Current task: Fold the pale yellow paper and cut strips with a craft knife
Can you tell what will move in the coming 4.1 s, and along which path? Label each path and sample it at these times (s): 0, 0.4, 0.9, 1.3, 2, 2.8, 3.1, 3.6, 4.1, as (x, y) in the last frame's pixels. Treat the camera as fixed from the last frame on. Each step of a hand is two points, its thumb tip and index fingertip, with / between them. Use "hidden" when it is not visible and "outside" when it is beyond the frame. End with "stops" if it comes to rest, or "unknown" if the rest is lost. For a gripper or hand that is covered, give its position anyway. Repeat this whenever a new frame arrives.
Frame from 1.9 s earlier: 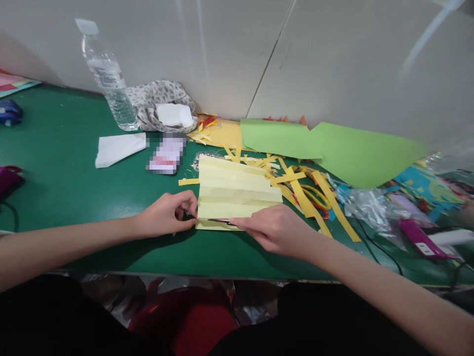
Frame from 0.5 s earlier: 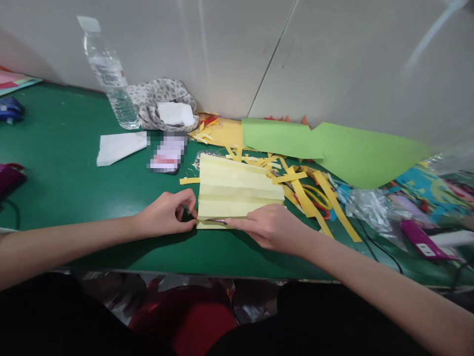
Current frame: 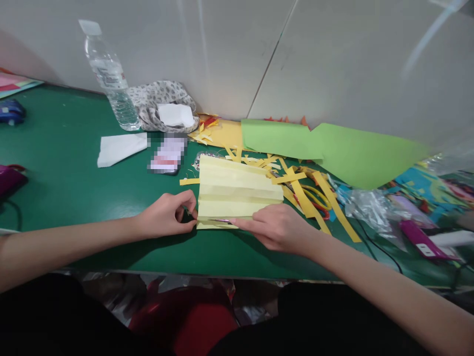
pink craft knife: (234, 222) (225, 222) (229, 222) (238, 221) (226, 224) (225, 227) (223, 227) (227, 226) (244, 228)
right hand: (252, 224)/(231, 221) (238, 222)/(218, 222) (244, 222)/(224, 221) (255, 222)/(234, 220) (239, 227)/(221, 222) (235, 231)/(219, 228) (235, 230)/(218, 227) (241, 232)/(224, 225) (258, 235)/(240, 230)

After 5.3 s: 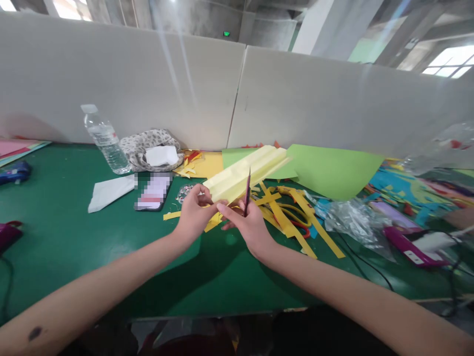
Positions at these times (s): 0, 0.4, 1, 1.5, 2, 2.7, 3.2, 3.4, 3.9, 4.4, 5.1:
pale yellow pleated paper: (246, 174) (242, 176) (240, 183) (213, 236) (213, 227) (214, 226) stops
pink craft knife: (247, 195) (249, 195) (245, 208) (235, 241) (210, 279) (219, 291) (220, 293) (223, 292) (221, 288) (238, 238) (231, 250)
left hand: (228, 201)/(208, 197) (226, 202)/(206, 200) (211, 200)/(193, 197) (179, 249)/(167, 247) (175, 247)/(162, 242) (178, 249)/(170, 219) (180, 251)/(173, 242) (182, 246)/(177, 242) (185, 256)/(181, 257) (188, 250)/(182, 253) (189, 250)/(185, 252)
right hand: (221, 208)/(243, 210) (224, 210)/(245, 211) (227, 219)/(246, 225) (227, 255)/(241, 261) (216, 277)/(209, 270) (226, 284)/(217, 284) (229, 287)/(223, 288) (231, 287)/(222, 288) (223, 289)/(227, 283) (239, 244)/(241, 238) (232, 250)/(238, 250)

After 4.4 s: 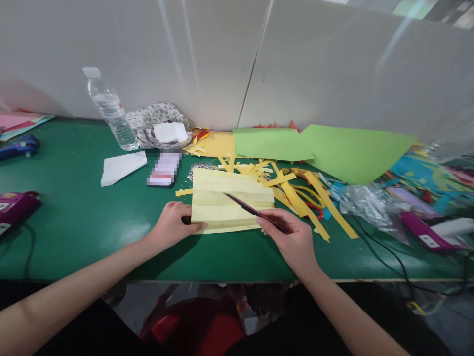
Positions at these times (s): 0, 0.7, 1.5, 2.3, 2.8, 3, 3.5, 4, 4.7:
pink craft knife: (258, 214) (251, 225) (240, 220) (243, 221) (245, 221) (245, 220) (255, 219) (249, 220) (244, 220)
right hand: (260, 219)/(261, 214) (252, 225)/(257, 225) (237, 219)/(239, 224) (231, 220)/(232, 223) (231, 219)/(232, 223) (230, 219)/(230, 223) (238, 217)/(240, 220) (234, 219)/(235, 222) (229, 220)/(230, 223)

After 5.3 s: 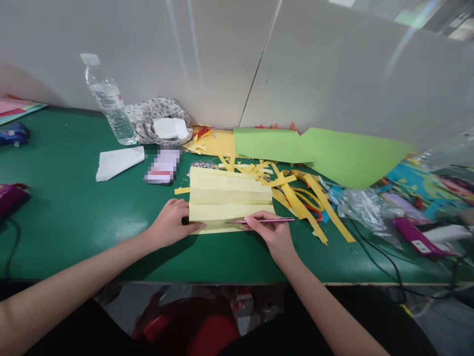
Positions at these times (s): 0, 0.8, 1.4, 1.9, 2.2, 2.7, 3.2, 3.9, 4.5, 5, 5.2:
pale yellow pleated paper: (231, 201) (231, 200) (231, 201) (230, 201) (231, 198) (226, 199) (226, 200) (218, 193) (214, 189) stops
pink craft knife: (261, 221) (264, 220) (283, 218) (302, 221) (265, 236) (250, 229) (284, 224) (278, 219) (276, 216) (269, 220) (269, 223)
left hand: (201, 224)/(198, 224) (202, 224)/(199, 223) (202, 224)/(201, 223) (184, 208)/(178, 212) (208, 228)/(208, 227) (211, 227)/(206, 231) (212, 229)/(200, 233) (189, 197)/(181, 201) (190, 200)/(181, 200) (203, 222)/(214, 229) (207, 231)/(219, 234)
right hand: (246, 218)/(247, 222) (246, 218)/(248, 221) (268, 215)/(268, 218) (287, 208)/(274, 201) (248, 231)/(251, 239) (228, 229)/(243, 227) (266, 224)/(277, 224) (255, 218)/(271, 216) (250, 213)/(267, 211) (247, 216)/(263, 216) (249, 213)/(262, 214)

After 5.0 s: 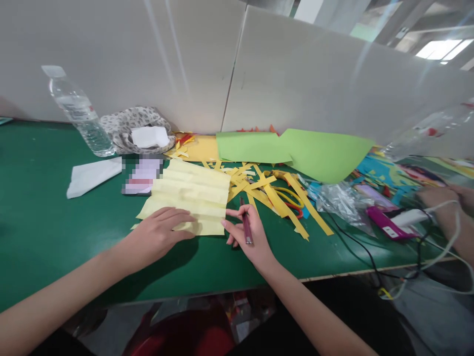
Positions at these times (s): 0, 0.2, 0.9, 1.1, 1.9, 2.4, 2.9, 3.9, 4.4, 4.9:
pale yellow pleated paper: (187, 199) (187, 196) (212, 192) (210, 191) (197, 205) (204, 210) (203, 209) (202, 212) stops
pink craft knife: (246, 222) (246, 225) (280, 211) (276, 214) (278, 214) (245, 245) (236, 216) (225, 222) (231, 219) (245, 217)
left hand: (181, 231)/(193, 236) (185, 240)/(199, 242) (159, 189)/(156, 188) (171, 198)/(175, 198) (183, 222)/(180, 213) (179, 228)/(183, 219) (179, 231)/(183, 219) stops
right hand: (224, 220)/(241, 218) (225, 217)/(239, 217) (258, 201)/(272, 205) (254, 206)/(268, 210) (256, 204)/(272, 206) (227, 236)/(223, 233) (222, 216)/(221, 222) (211, 223)/(219, 225) (218, 220)/(227, 222) (233, 216)/(242, 219)

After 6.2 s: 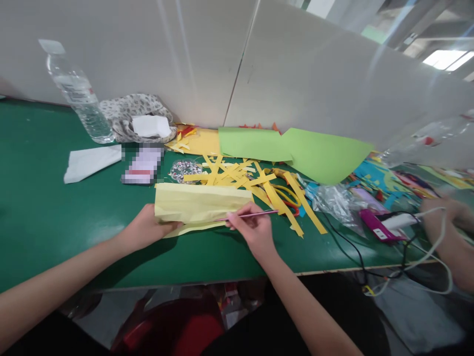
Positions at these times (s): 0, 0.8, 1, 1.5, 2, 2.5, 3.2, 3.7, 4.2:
pale yellow pleated paper: (203, 207) (201, 206) (201, 206) (201, 206) (201, 206) (201, 206) (201, 208) (201, 207) (204, 196)
pink craft knife: (247, 216) (243, 214) (249, 212) (268, 207) (283, 212) (228, 216) (255, 211) (275, 208) (278, 209)
left hand: (182, 224)/(184, 213) (181, 224)/(183, 210) (181, 224)/(182, 211) (183, 225)/(184, 212) (182, 224)/(184, 212) (181, 223)/(185, 211) (183, 223)/(185, 211) (183, 223)/(184, 211) (183, 210)/(182, 201)
right hand: (231, 213)/(239, 219) (227, 213)/(236, 216) (235, 211)/(243, 215) (252, 206)/(261, 210) (258, 205)/(265, 213) (214, 215)/(223, 219) (243, 209)/(250, 214) (261, 203)/(269, 210) (257, 204)/(260, 206)

